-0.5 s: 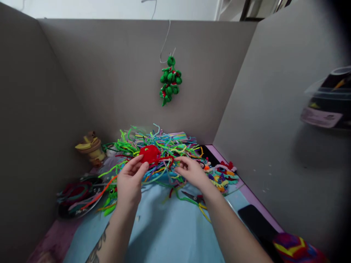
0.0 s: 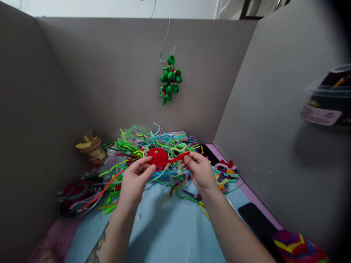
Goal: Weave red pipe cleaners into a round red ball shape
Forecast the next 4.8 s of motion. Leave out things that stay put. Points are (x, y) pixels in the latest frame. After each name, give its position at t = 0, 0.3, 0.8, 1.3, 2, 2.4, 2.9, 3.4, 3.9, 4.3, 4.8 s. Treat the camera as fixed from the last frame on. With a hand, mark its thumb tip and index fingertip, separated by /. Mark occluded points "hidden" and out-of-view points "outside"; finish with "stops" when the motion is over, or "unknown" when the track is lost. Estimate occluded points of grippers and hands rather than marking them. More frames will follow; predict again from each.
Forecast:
red woven pipe cleaner ball: (157, 159) (161, 161) (163, 161) (162, 160) (162, 161) (161, 161) (156, 158) (160, 159) (161, 159) (164, 161) (157, 158)
left hand: (156, 166)/(152, 159) (159, 169)/(155, 161) (160, 169)/(156, 161) (160, 169)/(157, 161) (160, 168)/(155, 161) (162, 169)/(156, 162) (156, 165)/(150, 159) (162, 173)/(159, 166) (165, 174)/(161, 168) (165, 173)/(162, 167) (159, 168)/(153, 162)
right hand: (183, 157)/(182, 161) (177, 160)/(175, 161) (176, 161)/(173, 162) (174, 162)/(173, 160) (176, 166)/(182, 158) (166, 174)/(162, 175) (153, 217)/(153, 218) (167, 170)/(172, 169) (170, 167)/(172, 165) (170, 169)/(173, 171) (167, 173)/(166, 165)

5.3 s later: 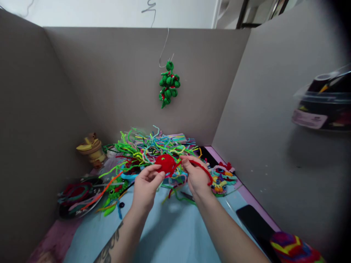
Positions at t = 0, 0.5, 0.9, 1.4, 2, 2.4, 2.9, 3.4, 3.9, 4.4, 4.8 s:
red woven pipe cleaner ball: (165, 164) (162, 161) (164, 163) (167, 165) (171, 161) (167, 162) (164, 165) (158, 160) (141, 156) (155, 160) (164, 164)
left hand: (163, 171)/(159, 166) (163, 172)/(158, 167) (163, 171)/(158, 168) (164, 172)/(160, 168) (162, 176)/(162, 165) (166, 174)/(165, 165) (164, 174)/(161, 167) (157, 169)/(154, 163) (141, 163)/(138, 158) (153, 166)/(151, 162) (160, 170)/(158, 164)
right hand: (182, 157)/(181, 157) (167, 169)/(167, 172) (174, 163)/(176, 163) (175, 162)/(178, 161) (179, 160)/(181, 160) (174, 164)/(176, 165) (172, 166)/(174, 167) (171, 165)/(172, 163) (173, 166)/(174, 160) (179, 162)/(177, 162) (175, 163)/(173, 163)

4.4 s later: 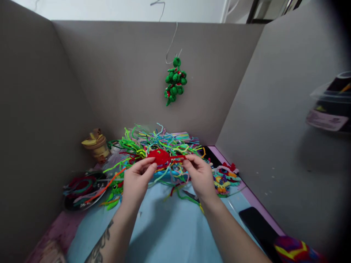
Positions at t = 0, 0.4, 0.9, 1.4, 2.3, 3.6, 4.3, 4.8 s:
red woven pipe cleaner ball: (159, 159) (167, 163) (168, 161) (167, 160) (160, 158) (160, 158) (167, 161) (167, 161)
left hand: (157, 165)/(154, 160) (164, 168)/(162, 163) (164, 168)/(161, 162) (163, 167)/(160, 161) (160, 168)/(161, 163) (159, 167)/(157, 162) (166, 170)/(164, 165) (166, 169)/(161, 166)
right hand: (183, 161)/(181, 161) (178, 162)/(176, 162) (178, 165)/(177, 165) (175, 166)/(178, 162) (175, 175)/(169, 178) (167, 172)/(171, 163) (175, 164)/(175, 164) unknown

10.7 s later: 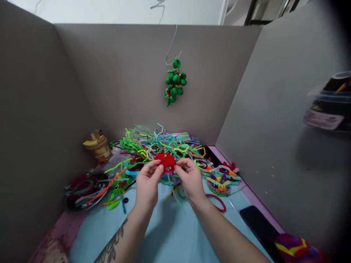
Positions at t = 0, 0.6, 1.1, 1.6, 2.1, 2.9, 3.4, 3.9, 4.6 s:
red woven pipe cleaner ball: (165, 163) (164, 161) (158, 160) (164, 160) (167, 160) (170, 162) stops
left hand: (163, 166)/(159, 162) (167, 169)/(164, 165) (161, 166)/(158, 162) (168, 171)/(167, 167) (169, 171)/(166, 166) (169, 169)/(165, 165) (167, 169)/(164, 164) (166, 172)/(168, 163) (162, 175)/(170, 166)
right hand: (175, 165)/(176, 165) (171, 172)/(166, 172) (176, 171)/(174, 174) (174, 164)/(177, 163) (173, 166)/(175, 168) (182, 159)/(183, 162) (177, 162)/(174, 166) (174, 164)/(174, 167) (171, 167)/(169, 163)

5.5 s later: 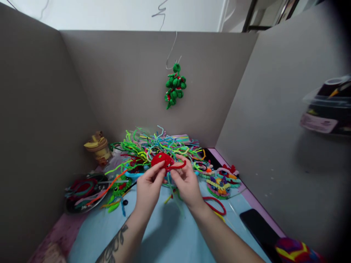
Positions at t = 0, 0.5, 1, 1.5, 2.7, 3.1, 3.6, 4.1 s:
red woven pipe cleaner ball: (162, 161) (165, 164) (161, 163) (163, 163) (166, 162) (168, 163) (169, 165) (164, 163)
left hand: (166, 171)/(166, 163) (169, 173)/(167, 166) (164, 169)/(162, 164) (168, 171)/(166, 166) (168, 173)/(166, 167) (168, 171)/(164, 160) (168, 173)/(165, 160) (166, 170)/(159, 161)
right hand: (172, 170)/(170, 167) (179, 163)/(180, 168) (180, 164)/(181, 163) (176, 168)/(172, 167) (173, 167)/(171, 170) (173, 166)/(169, 167) (173, 167)/(165, 163) (174, 171)/(168, 169)

